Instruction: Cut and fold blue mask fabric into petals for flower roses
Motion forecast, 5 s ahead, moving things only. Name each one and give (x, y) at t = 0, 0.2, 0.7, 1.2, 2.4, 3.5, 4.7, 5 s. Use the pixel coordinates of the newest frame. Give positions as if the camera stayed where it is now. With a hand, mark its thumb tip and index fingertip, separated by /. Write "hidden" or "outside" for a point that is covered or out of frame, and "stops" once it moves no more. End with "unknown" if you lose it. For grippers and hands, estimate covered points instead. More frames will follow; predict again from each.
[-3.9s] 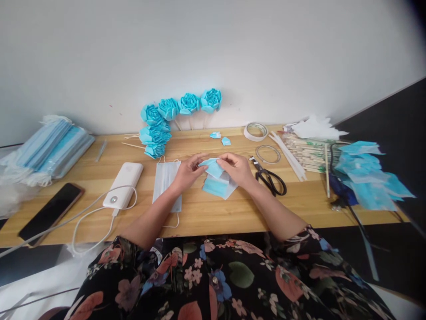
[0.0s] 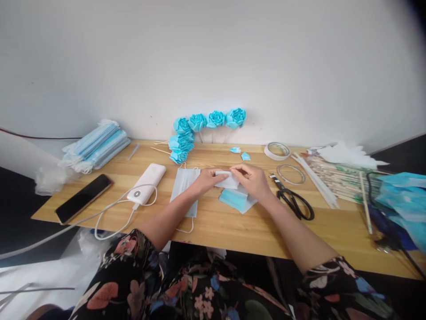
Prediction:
small blue and white mask fabric piece: (226, 180) (226, 177) (229, 174) (232, 171) (220, 168) (223, 171) stops
left hand: (231, 175)/(229, 178) (229, 172)/(229, 174) (231, 176)/(227, 181) (232, 179)/(227, 182) (222, 163)/(224, 168) (227, 171)/(225, 166) (225, 173)/(225, 161) (224, 171)/(223, 161)
right hand: (233, 171)/(231, 174) (234, 169)/(229, 170) (237, 168)/(235, 170) (242, 165)/(240, 167) (237, 171)/(232, 158) (230, 173)/(231, 175) (230, 173)/(230, 155) (230, 174)/(229, 157)

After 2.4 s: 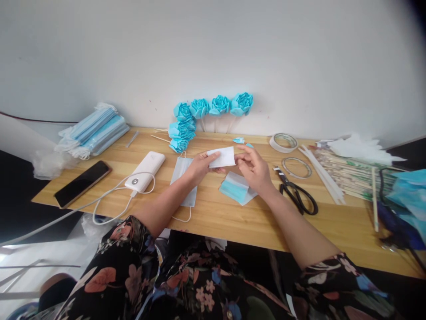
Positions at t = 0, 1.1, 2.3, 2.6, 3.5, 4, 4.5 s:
small blue and white mask fabric piece: (221, 158) (224, 161) (226, 160) (227, 160) (226, 158) (228, 163) (231, 162)
left hand: (224, 152)/(225, 158) (229, 161)/(226, 156) (226, 164)/(226, 151) (225, 161)/(224, 151) (224, 162)/(223, 147) (227, 168)/(229, 150) (229, 166)/(230, 158)
right hand: (239, 161)/(235, 148) (231, 164)/(232, 166) (232, 163)/(232, 144) (232, 164)/(231, 147) (232, 163)/(230, 149) (234, 159)/(235, 166) (237, 157)/(236, 163)

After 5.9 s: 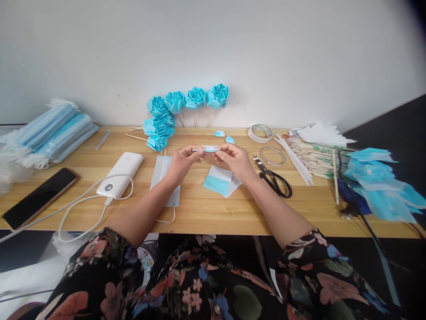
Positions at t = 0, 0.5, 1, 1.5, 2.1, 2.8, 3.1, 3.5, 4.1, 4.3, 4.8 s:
small blue and white mask fabric piece: (209, 148) (208, 148) (208, 148) (208, 149) (211, 153) (212, 152) (210, 152) (208, 151) (210, 160) (212, 162) (204, 151)
left hand: (207, 150)/(205, 151) (205, 150)/(202, 154) (206, 150)/(201, 154) (205, 151)/(198, 147) (207, 158)/(205, 145) (210, 154)/(206, 164) (207, 152)/(206, 159) (205, 150)/(205, 155) (214, 162)/(211, 167) (212, 159)/(206, 168) (204, 151)/(203, 155)
right hand: (215, 152)/(215, 152) (216, 149)/(218, 153) (216, 151)/(220, 154) (215, 152)/(219, 154) (210, 159)/(212, 137) (212, 158)/(212, 138) (211, 160)/(209, 140) (211, 162)/(207, 144) (211, 157)/(212, 159) (216, 153)/(212, 151) (214, 161)/(197, 154)

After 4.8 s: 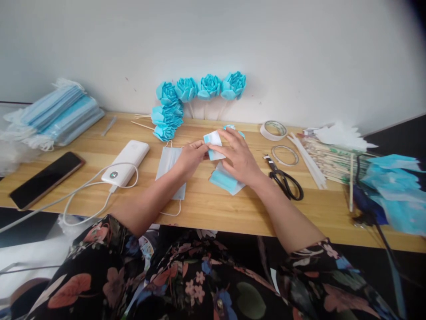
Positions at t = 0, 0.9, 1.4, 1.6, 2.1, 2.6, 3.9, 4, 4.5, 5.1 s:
small blue and white mask fabric piece: (214, 145) (215, 145) (214, 141) (215, 142) (217, 143) (216, 144) (220, 154) stops
left hand: (214, 144)/(213, 148) (215, 144)/(216, 145) (217, 144)/(217, 145) (216, 145)/(215, 148) (218, 147)/(215, 151) (218, 149)/(215, 143) (219, 150)/(218, 156) stops
right hand: (223, 156)/(207, 147) (222, 154)/(209, 151) (220, 152)/(218, 151) (221, 151)/(221, 152) (224, 149)/(223, 142) (219, 153)/(217, 147) (224, 148)/(226, 150) (224, 148)/(225, 148) (227, 154)/(220, 152) (225, 149)/(222, 147)

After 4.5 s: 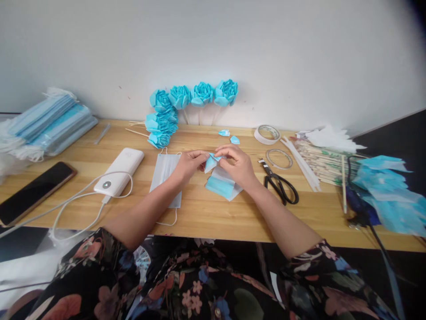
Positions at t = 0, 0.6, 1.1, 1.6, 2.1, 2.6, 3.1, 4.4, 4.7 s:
left hand: (212, 155)/(210, 162) (214, 156)/(211, 163) (215, 157)/(214, 162) (214, 156)/(210, 164) (212, 154)/(211, 160) (212, 154)/(209, 158) (211, 153)/(208, 158) (220, 161)/(212, 167) (216, 157)/(209, 164)
right hand: (222, 160)/(215, 158) (220, 155)/(217, 153) (215, 159)/(214, 152) (218, 156)/(216, 155) (219, 159)/(213, 159) (220, 159)/(213, 159) (211, 160)/(213, 162) (221, 151)/(222, 157) (223, 147)/(222, 159)

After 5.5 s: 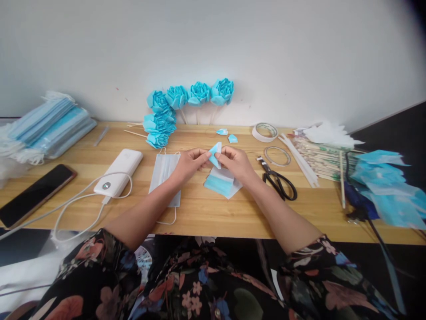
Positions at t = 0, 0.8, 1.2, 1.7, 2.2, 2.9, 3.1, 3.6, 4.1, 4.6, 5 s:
small blue and white mask fabric piece: (215, 155) (214, 157) (216, 159) (214, 155) (211, 153) (208, 150) (208, 148) (209, 149) (211, 151) (209, 153) (212, 158)
left hand: (214, 152)/(210, 160) (216, 157)/(210, 163) (218, 159)/(209, 165) (215, 155)/(210, 162) (212, 152)/(206, 161) (208, 150)/(203, 159) (209, 150)/(203, 160) (211, 151)/(205, 161) (213, 153)/(208, 160) (214, 156)/(208, 163) (218, 160)/(209, 167)
right hand: (215, 155)/(223, 162) (215, 152)/(221, 161) (220, 147)/(222, 157) (213, 156)/(222, 164) (221, 148)/(220, 146) (215, 159)/(208, 157) (213, 158)/(210, 158) (212, 156)/(216, 158) (213, 157)/(211, 152) (212, 159)/(210, 153) (212, 158)/(212, 156)

